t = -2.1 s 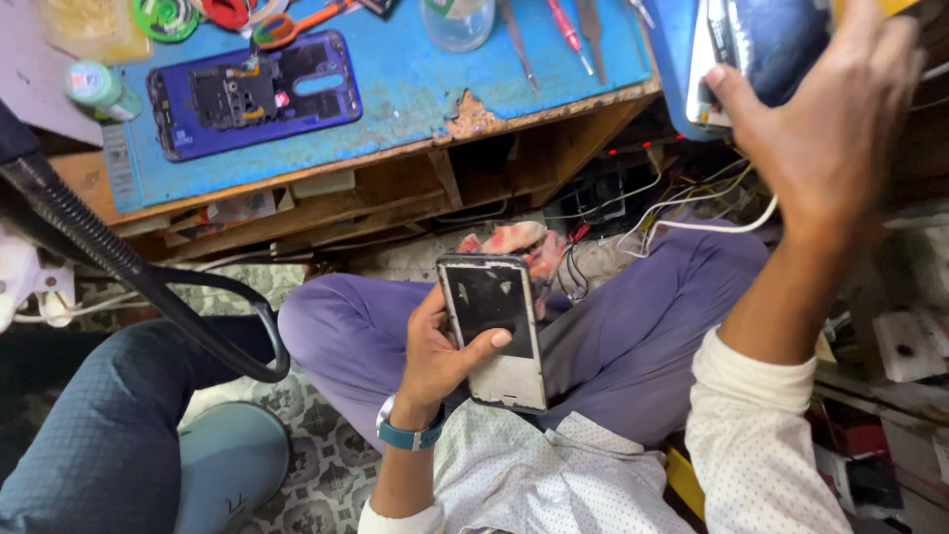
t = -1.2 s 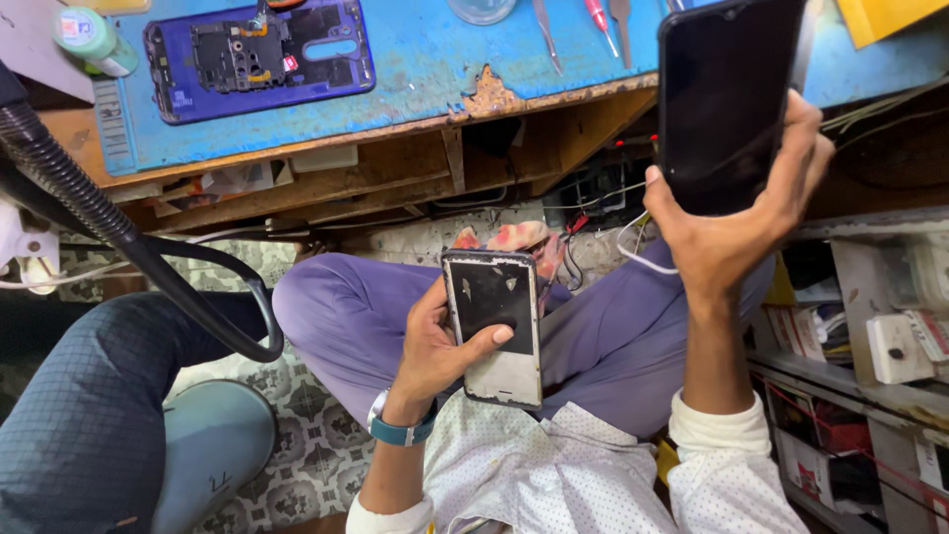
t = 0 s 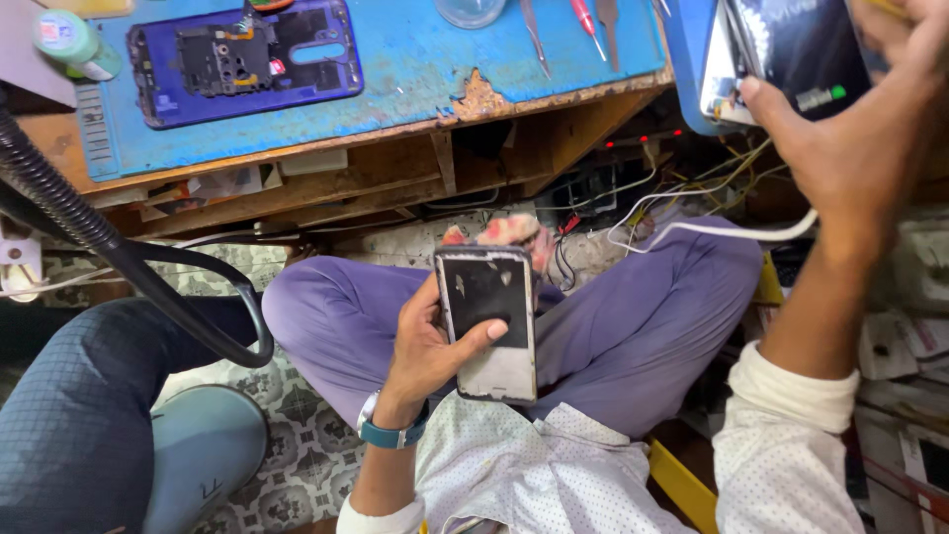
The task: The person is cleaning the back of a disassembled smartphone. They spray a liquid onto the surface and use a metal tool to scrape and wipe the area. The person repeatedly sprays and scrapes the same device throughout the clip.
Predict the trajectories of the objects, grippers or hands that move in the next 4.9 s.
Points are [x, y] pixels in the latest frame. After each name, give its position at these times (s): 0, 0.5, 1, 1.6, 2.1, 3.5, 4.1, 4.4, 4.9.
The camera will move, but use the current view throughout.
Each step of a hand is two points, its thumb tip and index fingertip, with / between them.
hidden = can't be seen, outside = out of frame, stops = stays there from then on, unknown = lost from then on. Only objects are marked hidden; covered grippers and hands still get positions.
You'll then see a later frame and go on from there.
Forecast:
disassembled smartphone body: [488, 323] [496, 287] [437, 229] [449, 254] [475, 258] [442, 212] [420, 213] [409, 220] [423, 204]
black Vivo smartphone: [804, 47] [783, 57] stops
clear spray bottle: [469, 10] hidden hidden [589, 281] [531, 264] [526, 293] [515, 321] stops
red patterned cloth rag: [507, 234] [492, 176] [344, 223] [372, 218] [403, 220] [352, 200] [302, 224] [293, 235] [303, 227]
left hand: [503, 328]/[486, 271] [504, 286]/[484, 215] [429, 224]/[420, 189] [442, 241]/[425, 234] [474, 258]/[460, 229] [434, 199]/[415, 192] [397, 183]/[383, 205] [382, 192]/[373, 206] [385, 180]/[380, 193]
right hand: [773, 106]/[875, 35] [533, 255]/[524, 172] [568, 55]/outside [632, 262]/[664, 107] [529, 225]/[546, 174] [528, 255]/[545, 225] [519, 284]/[540, 266] [524, 281]/[541, 257] [526, 272]/[553, 245]

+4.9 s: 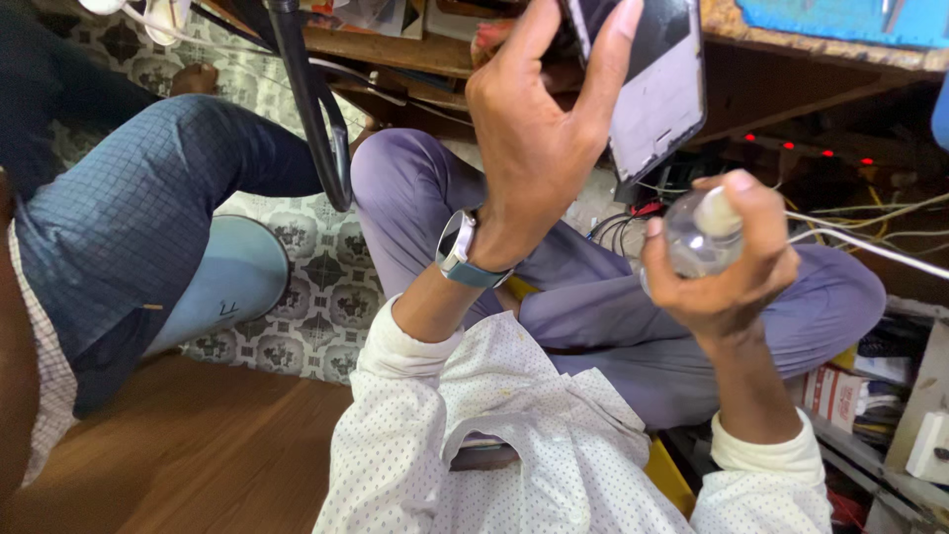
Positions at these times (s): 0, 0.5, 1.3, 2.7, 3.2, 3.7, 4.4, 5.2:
disassembled smartphone body: [647, 67] [647, 63] [673, 110] [597, 201] [585, 158] [636, 130] [619, 61] [597, 57]
clear spray bottle: [701, 233] [726, 240] [806, 195] hidden hidden hidden hidden hidden
thin metal scraping tool: outside outside outside outside outside [799, 36] [779, 104] [717, 152]
red patterned cloth rag: [497, 33] [509, 57] [603, 56] [660, 99] hidden hidden hidden hidden
left hand: [628, 15]/[601, 33] [655, 69]/[631, 37] [663, 140]/[641, 90] [585, 195]/[612, 143] [582, 164]/[578, 107] [636, 153]/[628, 38] [609, 127]/outside [593, 117]/outside
right hand: [660, 211]/[744, 184] [669, 220]/[819, 188] [792, 148]/[861, 100] [627, 233]/[616, 187] [780, 79]/[780, 81] outside [765, 51]/[769, 25] [706, 70]/[707, 44]

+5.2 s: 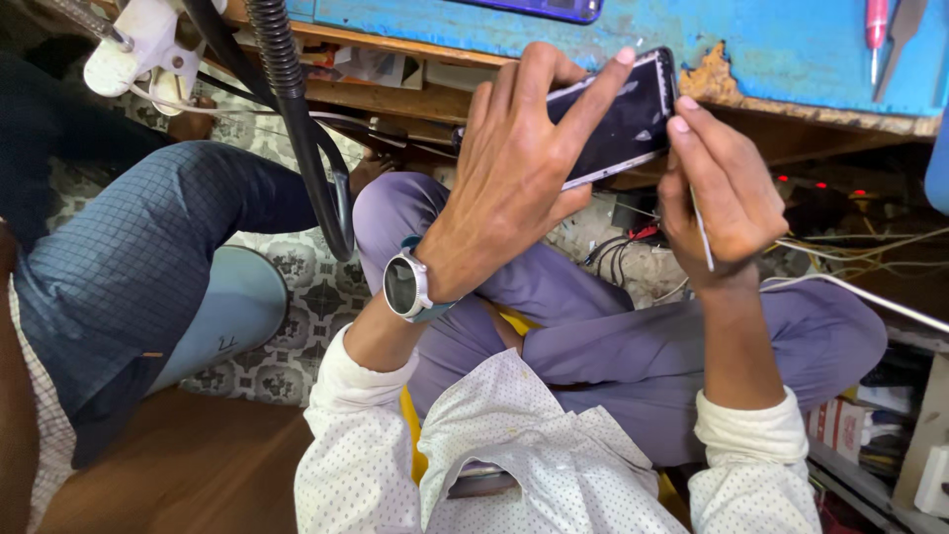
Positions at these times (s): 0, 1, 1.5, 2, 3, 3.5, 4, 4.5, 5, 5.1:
thin metal scraping tool: [697, 211] [682, 220] [691, 223] [723, 195] [684, 195] [691, 197] [683, 221] [682, 218] [676, 194] [677, 194]
left hand: [577, 177]/[625, 48] [580, 186]/[624, 56] [581, 182]/[636, 50] [575, 190]/[625, 61] [583, 193]/[609, 58] [578, 192]/[606, 55] [575, 182]/[602, 51] [583, 179]/[613, 50] [580, 190]/[608, 54] [579, 190]/[603, 55]
right hand: [682, 139]/[681, 117] [676, 138]/[669, 111] [677, 132]/[671, 108] [677, 114]/[677, 98] [664, 114]/[663, 93] [665, 113]/[660, 89] [675, 119]/[663, 96] [671, 121]/[661, 100] [660, 111]/[654, 94] [652, 112]/[650, 97]

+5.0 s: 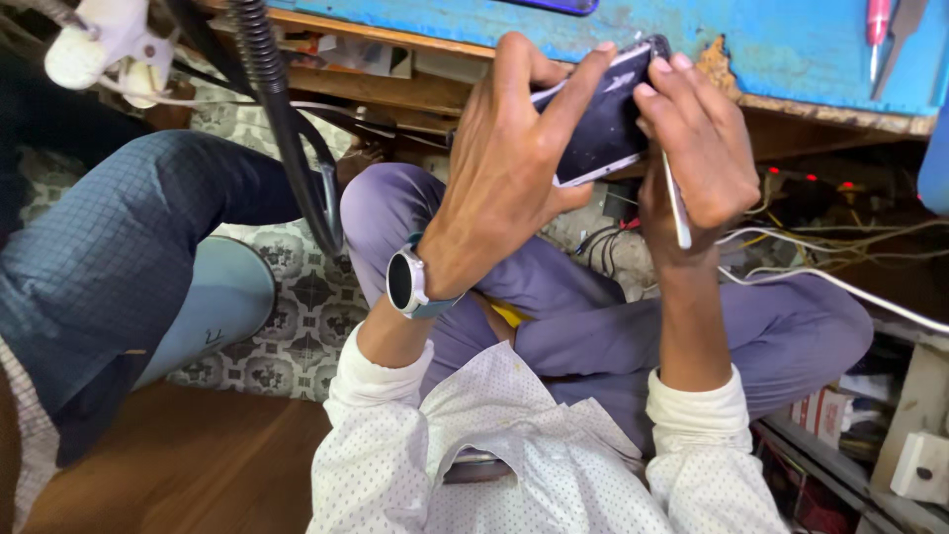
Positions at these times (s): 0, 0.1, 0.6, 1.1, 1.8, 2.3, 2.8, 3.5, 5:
disassembled smartphone body: [575, 122] [572, 123] [583, 95] [599, 104] [578, 117] [577, 116] [581, 129] [576, 261] [579, 130]
thin metal scraping tool: [672, 187] [672, 187] [671, 140] [763, 127] [764, 157] [772, 157] [946, 162] [830, 209] [695, 273]
left hand: [574, 183]/[606, 47] [573, 183]/[601, 48] [565, 161]/[602, 23] [563, 171]/[635, 35] [553, 179]/[621, 50] [551, 177]/[615, 51] [563, 172]/[605, 70] [454, 245]/[517, 202] [596, 120]/[583, 74]
right hand: [655, 105]/[649, 87] [647, 106]/[645, 91] [647, 82]/[657, 55] [693, 97]/[697, 69] [724, 115]/[693, 88] [725, 117]/[693, 91] [855, 119]/[853, 110] [657, 222]/[710, 225] [669, 214]/[668, 196]

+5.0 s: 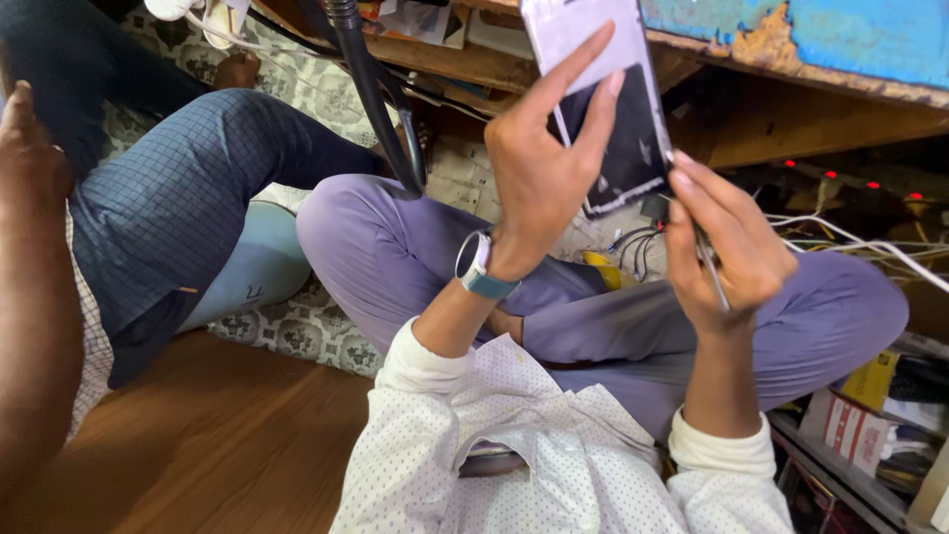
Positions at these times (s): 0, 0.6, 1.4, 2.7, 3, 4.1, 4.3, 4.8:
disassembled smartphone body: [596, 92] [599, 83] [595, 73] [594, 80] [595, 85] [578, 103] [571, 101] [603, 71]
thin metal scraping tool: [706, 255] [696, 250] [662, 236] [676, 207] [659, 236] [768, 143] [716, 176] [878, 80]
left hand: [615, 82]/[604, 30] [614, 67]/[605, 21] [611, 59]/[608, 5] [609, 71]/[603, 14] [611, 72]/[606, 16] [583, 118]/[541, 33] [585, 114]/[536, 45] [631, 89]/[572, 14]
right hand: [685, 191]/[685, 170] [677, 188]/[674, 163] [661, 160]/[656, 127] [655, 156]/[653, 130] [655, 160]/[652, 131] [745, 94]/[754, 46] [702, 114]/[705, 74] [850, 38]/outside

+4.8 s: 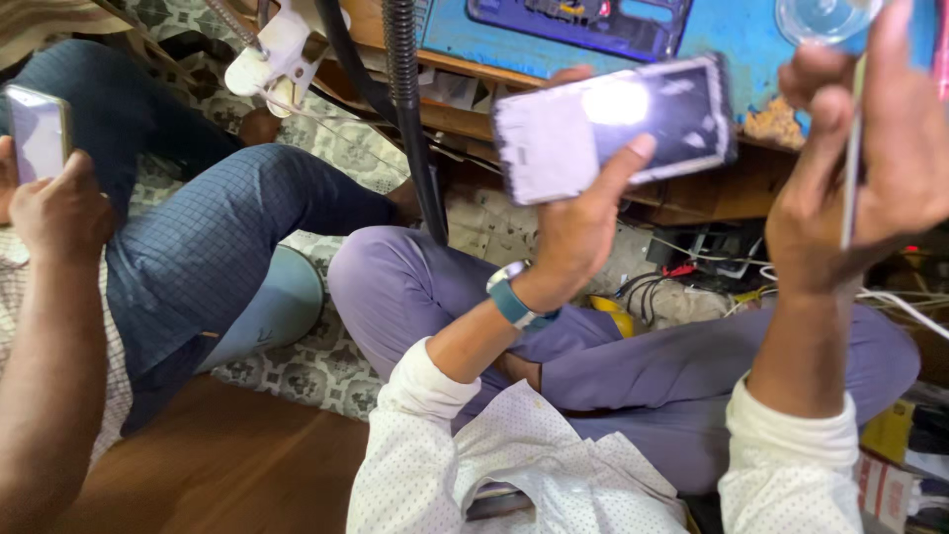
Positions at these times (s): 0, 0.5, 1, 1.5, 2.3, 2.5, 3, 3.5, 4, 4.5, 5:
disassembled smartphone body: [612, 129] [607, 145] [619, 141] [607, 134] [603, 142] [611, 148] [605, 148] [602, 138] [610, 155] [604, 155] [603, 151]
thin metal scraping tool: [854, 151] [739, 234] [735, 224] [719, 214] [762, 196] [748, 207] [725, 233] [704, 216] [721, 222] [727, 252] [730, 239]
left hand: [638, 146]/[585, 80] [629, 160]/[582, 99] [644, 153]/[597, 99] [633, 153]/[588, 102] [621, 159]/[578, 97] [632, 160]/[593, 111] [627, 161]/[583, 106] [628, 155]/[585, 109] [633, 168]/[595, 118] [625, 168]/[586, 114] [626, 161]/[587, 113]
right hand: [829, 115]/[863, 34] [729, 170]/[734, 136] [731, 159]/[739, 131] [718, 160]/[722, 117] [704, 129]/[694, 105] [717, 138]/[710, 114] [720, 164]/[719, 138] [716, 147]/[718, 115] [710, 147]/[714, 116] [722, 182]/[723, 154] [718, 174]/[721, 150]

